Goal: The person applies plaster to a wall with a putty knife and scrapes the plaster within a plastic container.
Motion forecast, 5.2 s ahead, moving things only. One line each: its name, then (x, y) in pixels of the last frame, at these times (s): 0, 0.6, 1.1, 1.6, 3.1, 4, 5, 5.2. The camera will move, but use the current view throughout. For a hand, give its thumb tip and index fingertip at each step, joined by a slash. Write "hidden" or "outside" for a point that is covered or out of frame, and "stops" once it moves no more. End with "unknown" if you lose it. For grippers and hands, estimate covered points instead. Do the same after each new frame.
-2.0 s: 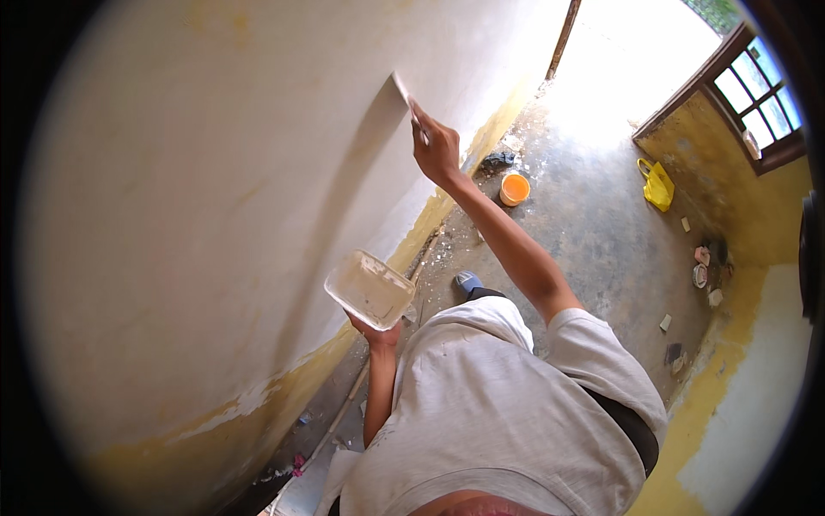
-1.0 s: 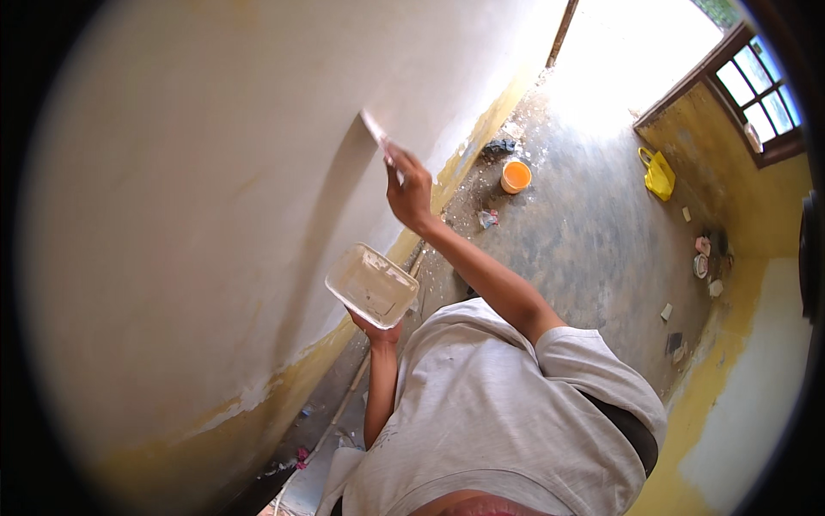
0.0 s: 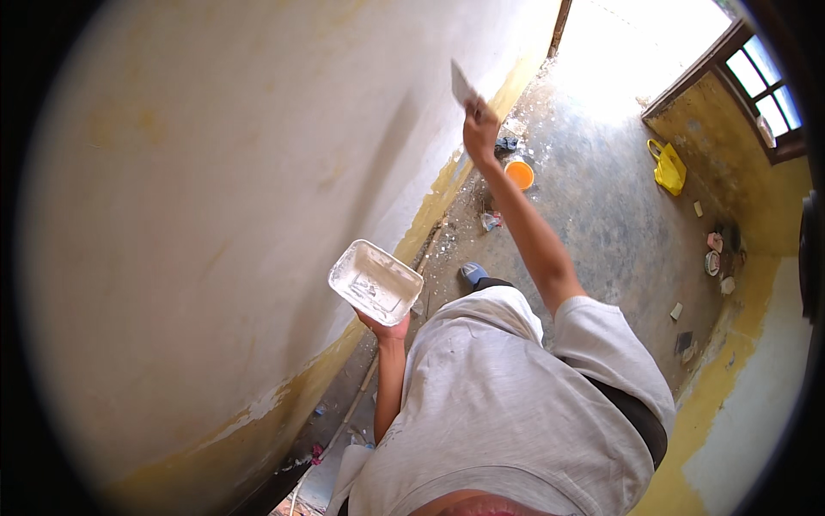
white plastic plaster container: (375, 283) (380, 280) (384, 290) (390, 278) (325, 413) (361, 349) (337, 437) (343, 428)
wide putty knife: (462, 84) (396, 135) (429, 107) (487, 57) (311, 303) (468, 137) (309, 345) (332, 374)
left hand: (353, 292)/(366, 267) (357, 290)/(370, 264) (362, 299)/(374, 275) (368, 287)/(381, 264) (315, 424)/(320, 405) (343, 355)/(355, 329) (330, 450)/(331, 430) (333, 441)/(336, 423)
right hand: (468, 100)/(468, 93) (414, 154)/(414, 135) (428, 131)/(430, 119) (486, 75)/(487, 64) (317, 322)/(313, 306) (475, 151)/(473, 144) (315, 362)/(309, 348) (346, 380)/(338, 374)

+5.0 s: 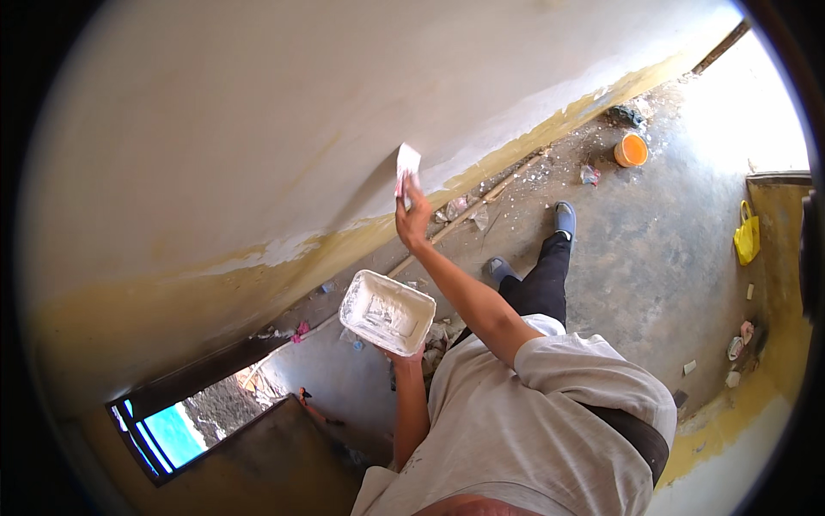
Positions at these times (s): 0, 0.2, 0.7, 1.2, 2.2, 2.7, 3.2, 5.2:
white plastic plaster container: (387, 312) (395, 303) (464, 232) (458, 238) (399, 358) (407, 341) (403, 370) (412, 331)
wide putty knife: (407, 168) (406, 226) (556, 163) (512, 201) (315, 207) (421, 238) (304, 233) (434, 208)
left hand: (368, 329)/(382, 300) (373, 318)/(386, 293) (416, 232)/(447, 198) (415, 255)/(443, 213) (394, 381)/(381, 355) (389, 367)/(388, 335) (395, 396)/(383, 371) (393, 356)/(399, 323)
right hand: (401, 194)/(406, 171) (421, 241)/(414, 229) (581, 176)/(571, 156) (545, 199)/(532, 191) (347, 191)/(329, 187) (429, 224)/(411, 227) (316, 221)/(303, 221) (463, 202)/(448, 205)

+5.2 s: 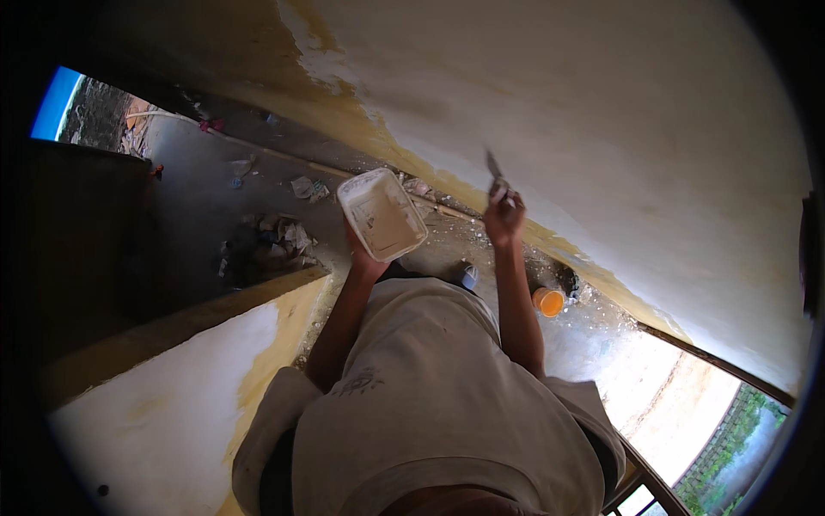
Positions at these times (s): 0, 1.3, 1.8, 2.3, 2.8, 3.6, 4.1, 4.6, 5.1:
white plastic plaster container: (382, 214) (377, 212) (334, 220) (390, 207) (325, 220) (405, 208) (340, 223) (361, 232) (437, 212)
wide putty knife: (495, 172) (480, 192) (425, 116) (558, 227) (390, 143) (574, 228) (394, 150) (476, 154) (572, 241)
left hand: (347, 215)/(377, 198) (349, 211)/(367, 195) (344, 233)/(317, 207) (360, 199)/(383, 189) (300, 217)/(320, 205) (377, 199)/(401, 192) (313, 222)/(334, 208) (332, 226)/(353, 214) (416, 191)/(440, 189)
right hand: (513, 192)/(504, 181) (488, 197)/(484, 192) (438, 125)/(434, 120) (561, 232)/(556, 223) (401, 135)/(399, 137) (572, 238)/(570, 228) (403, 156)/(401, 155) (495, 164)/(491, 160) (576, 251)/(573, 245)

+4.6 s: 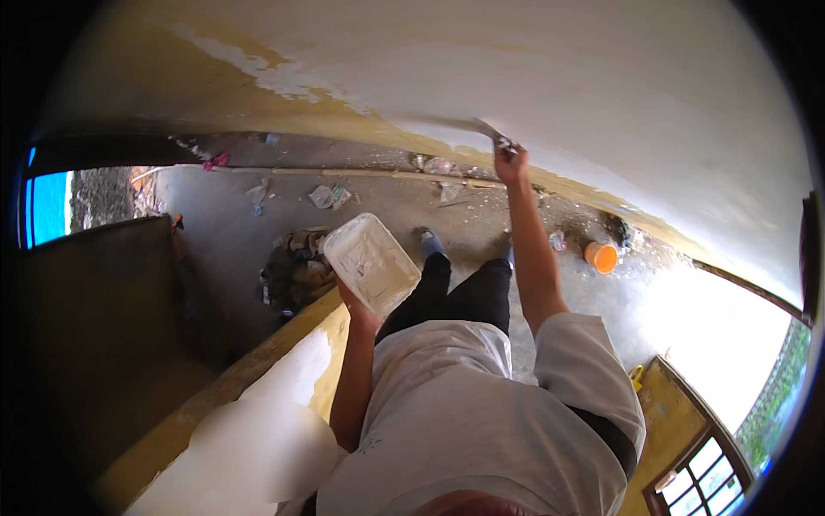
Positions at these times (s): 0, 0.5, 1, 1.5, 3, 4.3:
white plastic plaster container: (371, 263) (451, 233) (604, 256) (674, 285) (508, 237) (358, 221)
wide putty knife: (492, 133) (619, 224) (658, 284) (700, 312) (659, 249) hidden
left hand: (336, 265)/(358, 244) (419, 216)/(450, 202) (594, 219)/(618, 227) (679, 259)/(684, 259) (455, 214)/(505, 195) (309, 205)/(353, 180)
right hand: (518, 140)/(511, 137) (624, 236)/(620, 229) (684, 289)/(672, 276) (704, 320)/(707, 309) (639, 275)/(629, 312) unknown

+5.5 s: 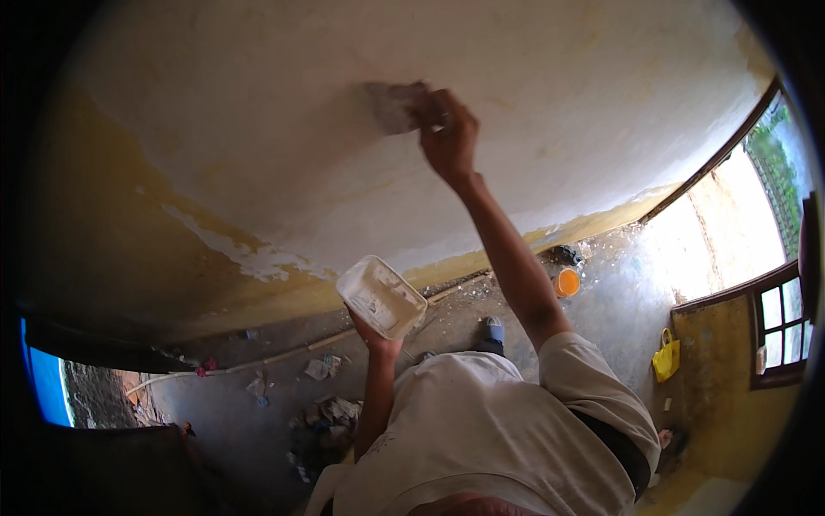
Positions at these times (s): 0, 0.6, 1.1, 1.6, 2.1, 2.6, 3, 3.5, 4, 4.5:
white plastic plaster container: (382, 297) (385, 287) (369, 297) (375, 296) (393, 298) (392, 314) (387, 317) (392, 330) (393, 338) (402, 343)
wide putty knife: (400, 107) (377, 127) (537, 104) (537, 92) (431, 301) (413, 312) (397, 319) (393, 335) (400, 337) (416, 329)
left hand: (348, 306)/(363, 282) (352, 290)/(369, 270) (337, 303)/(352, 279) (344, 301)/(362, 280) (356, 287)/(392, 277) (359, 310)/(389, 294) (357, 318)/(382, 297) (363, 332)/(383, 311) (365, 339)/(385, 317) (366, 341)/(397, 319)
right hand: (420, 107)/(430, 102) (400, 125)/(413, 121) (541, 120)/(537, 125) (549, 105)/(551, 109) (449, 300)/(444, 296) (442, 325)/(431, 315) (406, 328)/(407, 298) (405, 341)/(406, 328) (413, 346)/(413, 335) (424, 338)/(429, 332)

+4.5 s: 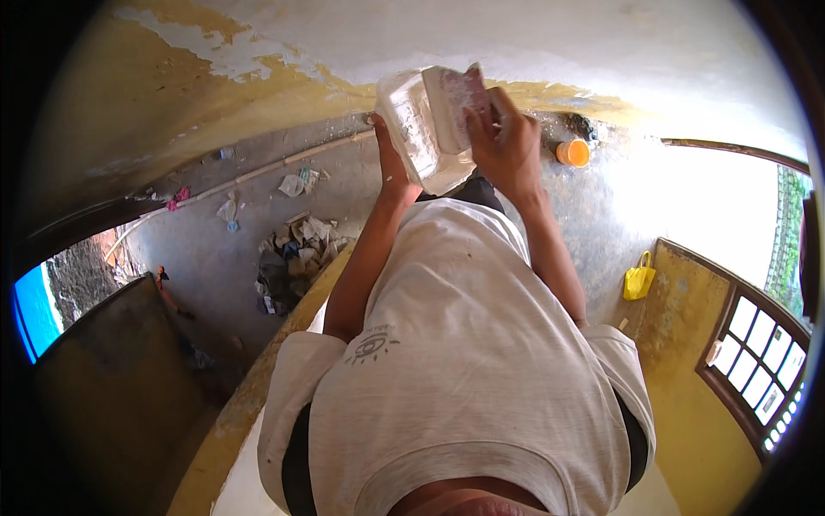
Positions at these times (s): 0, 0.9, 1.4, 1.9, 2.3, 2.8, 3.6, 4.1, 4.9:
white plastic plaster container: (420, 132) (417, 103) (419, 108) (418, 107) (408, 93) (412, 96) (422, 99) (419, 93) (412, 92)
wide putty knife: (454, 107) (446, 81) (442, 97) (444, 84) (429, 98) (429, 94) (445, 81) (435, 87) (426, 84)
left hand: (369, 118)/(418, 99) (368, 92)/(406, 79) (370, 97)/(406, 81) (371, 98)/(409, 81) (357, 96)/(402, 76) (363, 95)/(406, 77) (372, 91)/(414, 76) stops
right hand: (464, 123)/(472, 117) (462, 89)/(470, 86) (460, 100)/(467, 96) (450, 105)/(453, 91) (449, 110)/(446, 98) (443, 105)/(444, 97) (460, 96)/(460, 86) (449, 96)/(450, 88) (446, 92)/(448, 88)

